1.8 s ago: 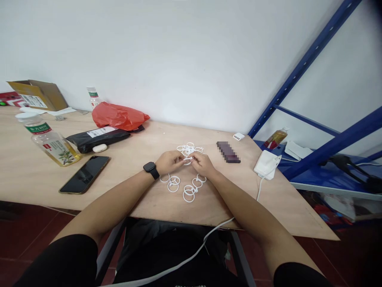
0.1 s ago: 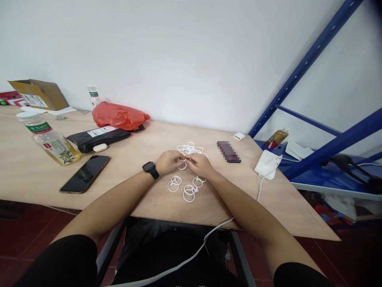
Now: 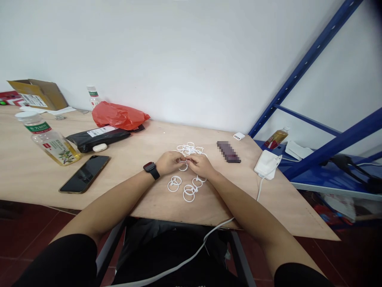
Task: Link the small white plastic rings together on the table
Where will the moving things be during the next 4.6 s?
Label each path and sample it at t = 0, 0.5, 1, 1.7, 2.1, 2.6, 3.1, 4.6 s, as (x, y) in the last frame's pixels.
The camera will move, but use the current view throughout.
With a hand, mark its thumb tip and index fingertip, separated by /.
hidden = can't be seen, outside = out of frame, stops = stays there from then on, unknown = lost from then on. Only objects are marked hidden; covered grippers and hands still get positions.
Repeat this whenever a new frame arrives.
white plastic ring: (176, 181) (176, 181) (176, 181) (179, 170) (179, 166) (185, 162) (185, 162) (197, 162)
left hand: (186, 162)/(185, 161) (187, 162)/(185, 161) (187, 163)/(184, 161) (180, 166)/(180, 168) (178, 160)/(177, 163) (181, 161)/(187, 158) (182, 161)/(185, 160) (175, 185)/(177, 176)
right hand: (187, 161)/(183, 159) (189, 162)/(185, 160) (192, 160)/(186, 159) (192, 156)/(187, 154) (184, 169)/(181, 167) (188, 160)/(186, 161) (187, 161)/(185, 162) (195, 154)/(194, 154)

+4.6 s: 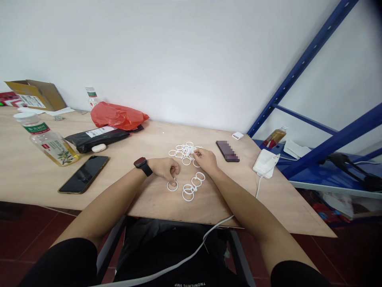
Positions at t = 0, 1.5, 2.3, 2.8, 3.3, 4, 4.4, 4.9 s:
white plastic ring: (172, 186) (184, 163) (187, 161) hidden hidden hidden hidden hidden
white plastic ring: (200, 176) (200, 176) (200, 176) (194, 172) (188, 161) (184, 162) (184, 162) hidden
white plastic ring: (196, 182) (196, 182) (196, 182) (195, 178) (193, 176) stops
left hand: (175, 184)/(176, 176) (180, 161)/(184, 160) (185, 163)/(190, 158) (190, 176)/(197, 176) (184, 164)/(186, 164) (180, 159)/(186, 160) (180, 157)/(186, 155) (190, 177)/(192, 178)
right hand: (194, 154)/(194, 154) (185, 161)/(184, 162) (192, 154)/(191, 151) (197, 149)/(195, 150) (190, 157)/(188, 154) (186, 160)/(184, 161) (186, 158)/(186, 159) (193, 153)/(191, 150)

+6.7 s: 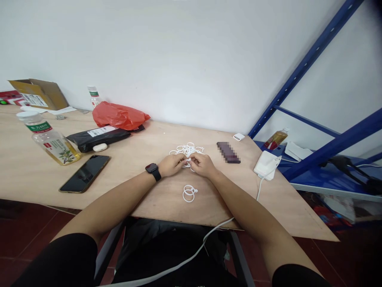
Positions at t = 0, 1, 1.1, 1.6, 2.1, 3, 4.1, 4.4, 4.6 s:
white plastic ring: (189, 190) (189, 190) (189, 190) (189, 190) (190, 187) (185, 161) (190, 163) (192, 157) hidden
left hand: (187, 161)/(186, 163) (190, 164)/(187, 165) (190, 164)/(186, 165) (188, 162)/(188, 156) (193, 193)/(193, 183) (183, 154)/(179, 160) (190, 165)/(188, 168) (189, 168)/(185, 169) (188, 180)/(187, 175)
right hand: (190, 162)/(189, 160) (193, 162)/(189, 165) (193, 162)/(188, 164) (194, 157)/(188, 155) (196, 153)/(192, 148) (189, 160)/(186, 157) (195, 160)/(190, 163) (196, 153)/(191, 149) (196, 152)/(193, 145)

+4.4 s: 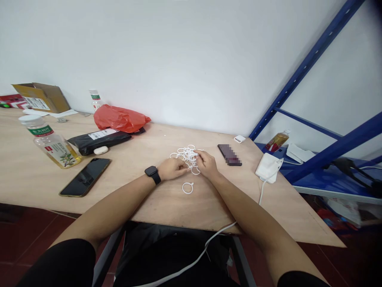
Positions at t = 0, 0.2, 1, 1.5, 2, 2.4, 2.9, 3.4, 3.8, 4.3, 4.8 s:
white plastic ring: (187, 188) (187, 188) (187, 164) (189, 167) (188, 164) hidden hidden hidden hidden hidden hidden
left hand: (190, 171)/(186, 172) (189, 183)/(188, 178) (187, 163)/(187, 162) (189, 167)/(190, 168) (186, 163)/(187, 163) (179, 158)/(180, 159) (187, 170)/(183, 151) (186, 171)/(185, 153) (184, 169)/(185, 152) (187, 164)/(187, 155) (186, 159)/(186, 157)
right hand: (197, 156)/(192, 151) (198, 154)/(194, 148) (191, 162)/(188, 160) (193, 166)/(190, 167) (193, 163)/(187, 160) (199, 155)/(196, 149) (189, 162)/(190, 151) (193, 159)/(192, 150) (191, 161)/(188, 153) (192, 158)/(190, 158) (188, 160)/(187, 160)

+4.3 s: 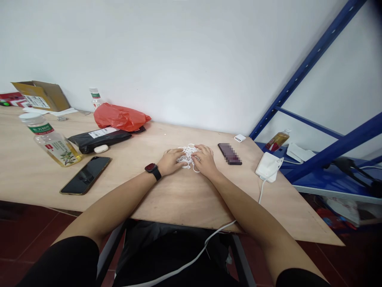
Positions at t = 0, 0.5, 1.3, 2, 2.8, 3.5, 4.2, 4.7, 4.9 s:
white plastic ring: hidden (187, 159) (187, 161) (188, 159) (180, 177) stops
left hand: (187, 163)/(187, 154) (186, 158)/(186, 156) (188, 160)/(187, 160) (187, 159)/(186, 159) (176, 161)/(175, 160) (182, 155)/(182, 156) (186, 159)/(187, 158) stops
right hand: (192, 157)/(190, 157) (188, 159)/(187, 159) (190, 160)/(187, 159) (188, 160)/(186, 155) (179, 179)/(176, 180) (185, 165)/(184, 164) (188, 160)/(186, 160) stops

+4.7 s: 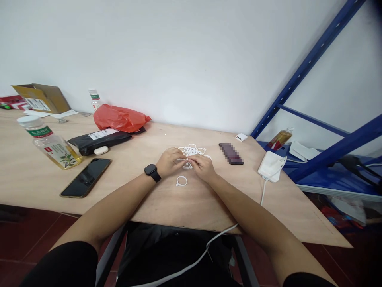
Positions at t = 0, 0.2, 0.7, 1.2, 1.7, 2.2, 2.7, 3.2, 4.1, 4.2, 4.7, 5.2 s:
white plastic ring: (187, 162) (187, 161) (188, 160) (185, 169) (181, 178) stops
white plastic ring: hidden hidden hidden hidden (187, 157) (189, 158) (187, 162) (187, 162) (184, 164) (180, 170) (174, 174) (174, 174)
left hand: (187, 161)/(187, 159) (188, 160)/(187, 159) (189, 159)/(187, 159) (182, 166)/(185, 165) (184, 160)/(185, 160) (189, 165)/(188, 164) (188, 160)/(188, 159) (188, 161)/(187, 161) (184, 166)/(183, 166) (184, 170)/(182, 172) (187, 163)/(187, 160) (186, 161)/(185, 159)
right hand: (189, 160)/(185, 158) (189, 160)/(186, 158) (190, 158)/(188, 158) (179, 176)/(180, 177) (192, 157)/(188, 155) (192, 155)/(191, 156) (189, 160)/(187, 159) (189, 160)/(186, 162) (191, 163)/(190, 162) (191, 165)/(190, 164) (189, 161)/(188, 161) (188, 160)/(184, 159)

